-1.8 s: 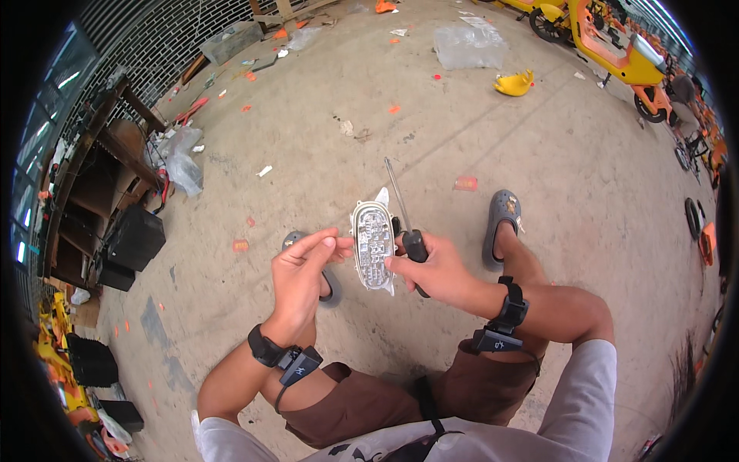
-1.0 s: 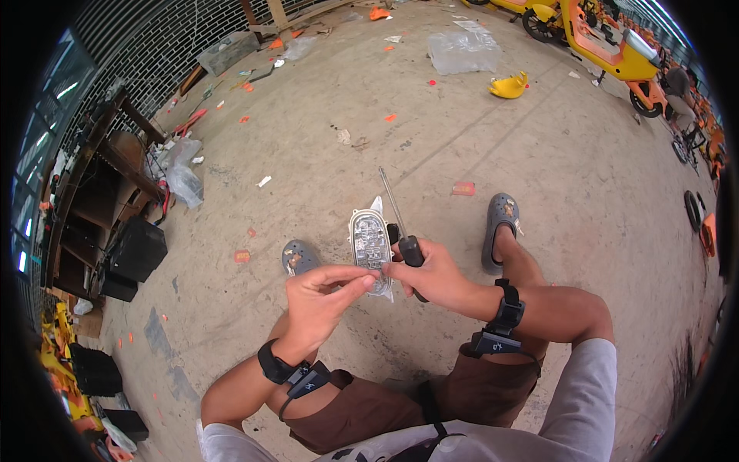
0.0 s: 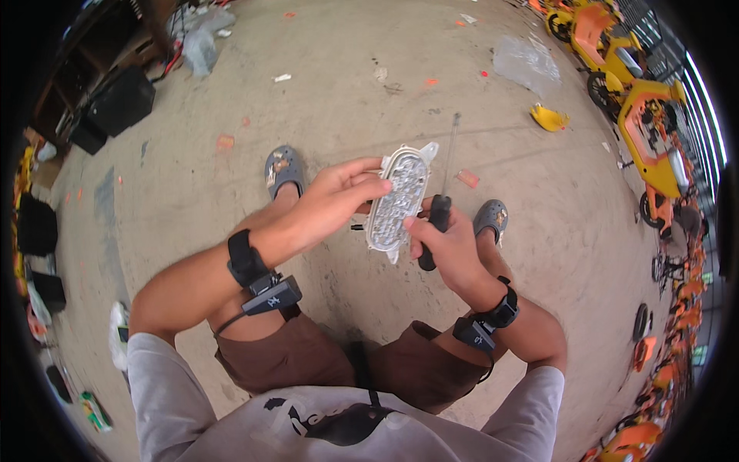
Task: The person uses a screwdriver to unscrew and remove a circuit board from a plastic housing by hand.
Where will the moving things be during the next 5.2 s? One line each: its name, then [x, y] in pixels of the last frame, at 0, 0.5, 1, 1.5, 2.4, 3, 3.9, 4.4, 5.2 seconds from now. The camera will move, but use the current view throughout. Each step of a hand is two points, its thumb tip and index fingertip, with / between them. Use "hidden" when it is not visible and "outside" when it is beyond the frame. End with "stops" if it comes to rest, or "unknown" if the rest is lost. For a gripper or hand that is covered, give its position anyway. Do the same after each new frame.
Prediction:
white oval LED lamp housing with wire: [398, 201] [398, 202] [393, 207] [389, 213] [389, 214] [386, 213] [382, 207] stops
black-handled screwdriver: [442, 199] [442, 197] [440, 194] [437, 195] [435, 196] [433, 195] [431, 192] [425, 193] [423, 194]
left hand: [385, 174]/[392, 166] [393, 195]/[392, 176] [388, 204]/[390, 180] [383, 208]/[388, 187] [385, 205]/[391, 190] [382, 204]/[385, 188] [376, 200]/[378, 181] stops
right hand: [404, 223]/[405, 216] [406, 223]/[406, 213] [403, 213]/[402, 211] [402, 214]/[403, 217] [400, 215]/[401, 216] [398, 212]/[399, 212] [400, 207]/[400, 210] [397, 218]/[396, 204] [390, 217]/[395, 208]

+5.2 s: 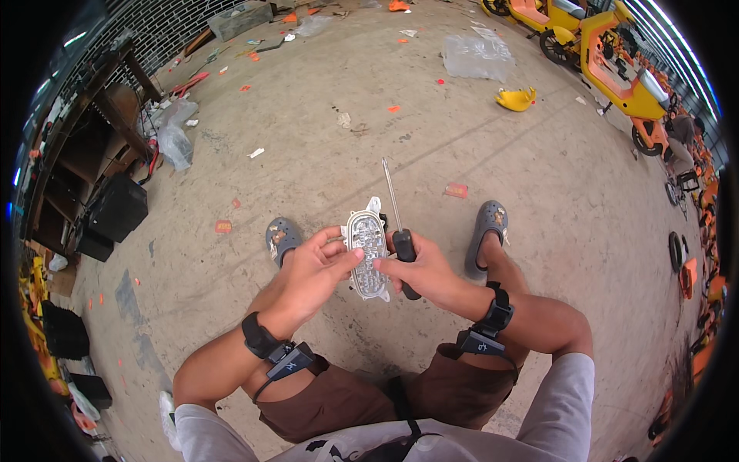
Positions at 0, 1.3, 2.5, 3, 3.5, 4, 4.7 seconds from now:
white oval LED lamp housing with wire: [367, 253] [372, 258] [397, 227] [418, 224] [424, 227] [431, 236] [410, 270]
black-handled screwdriver: [401, 231] [402, 230] [425, 208] [438, 201] [437, 199] [438, 201] [410, 231]
left hand: [358, 251]/[355, 233] [364, 255]/[363, 235] [360, 245]/[366, 222] [385, 259]/[399, 228] [378, 246]/[402, 254] [391, 280]/[412, 296] [383, 271]/[409, 289]
right hand: [376, 263]/[381, 251] [376, 261]/[387, 265] [411, 214]/[402, 230] [429, 211]/[414, 226] [432, 210]/[412, 223] [443, 226]/[414, 229] [420, 263]/[392, 261]

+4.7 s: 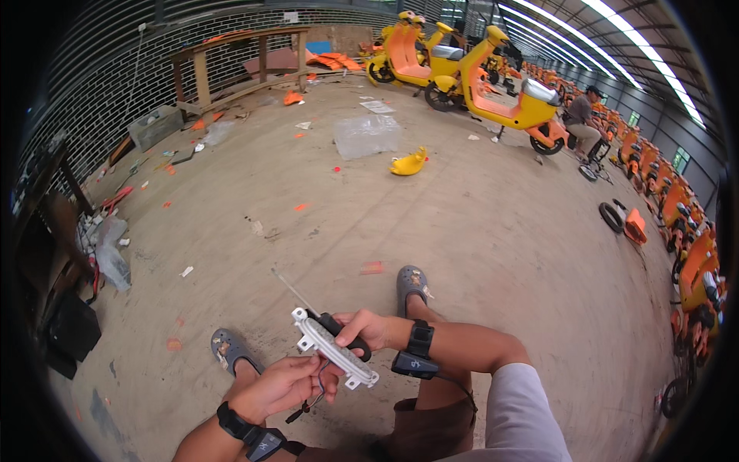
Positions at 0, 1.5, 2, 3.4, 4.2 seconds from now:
white oval LED lamp housing with wire: [335, 350] [315, 339] [310, 331] [314, 329] [317, 327]
black-handled screwdriver: [324, 319] [321, 308] [322, 303] stops
left hand: [313, 356]/[340, 365] [304, 356]/[312, 358] [292, 349]/[301, 357] [286, 354]/[300, 367] [286, 355]/[299, 366]
right hand: [340, 342]/[319, 346] [322, 333]/[308, 334] [317, 324]/[310, 325] [321, 320]/[311, 326] [323, 319]/[312, 323]

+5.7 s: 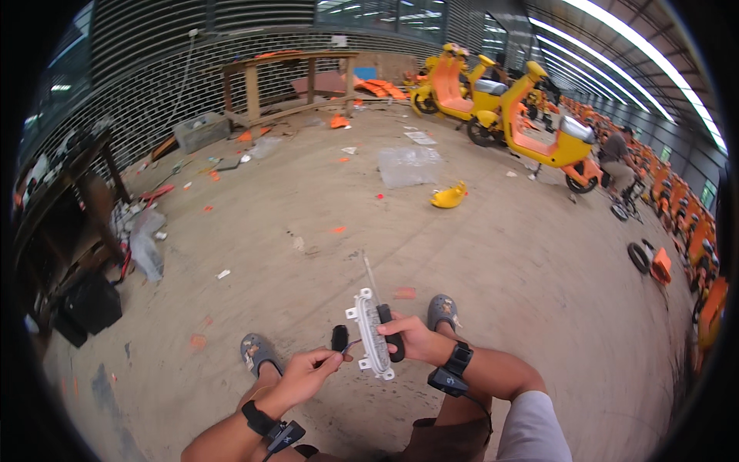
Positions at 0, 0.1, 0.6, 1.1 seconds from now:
white oval LED lamp housing with wire: [371, 335] [368, 336] [407, 304] [403, 306]
black-handled screwdriver: [382, 308] [378, 315] [414, 286] [411, 292]
left hand: [341, 359]/[348, 361] [335, 359]/[346, 362] [360, 351]/[363, 360] [358, 363]/[356, 367]
right hand: [379, 329]/[363, 325] [377, 329]/[362, 322] [416, 302]/[407, 301] [407, 294]/[395, 293]

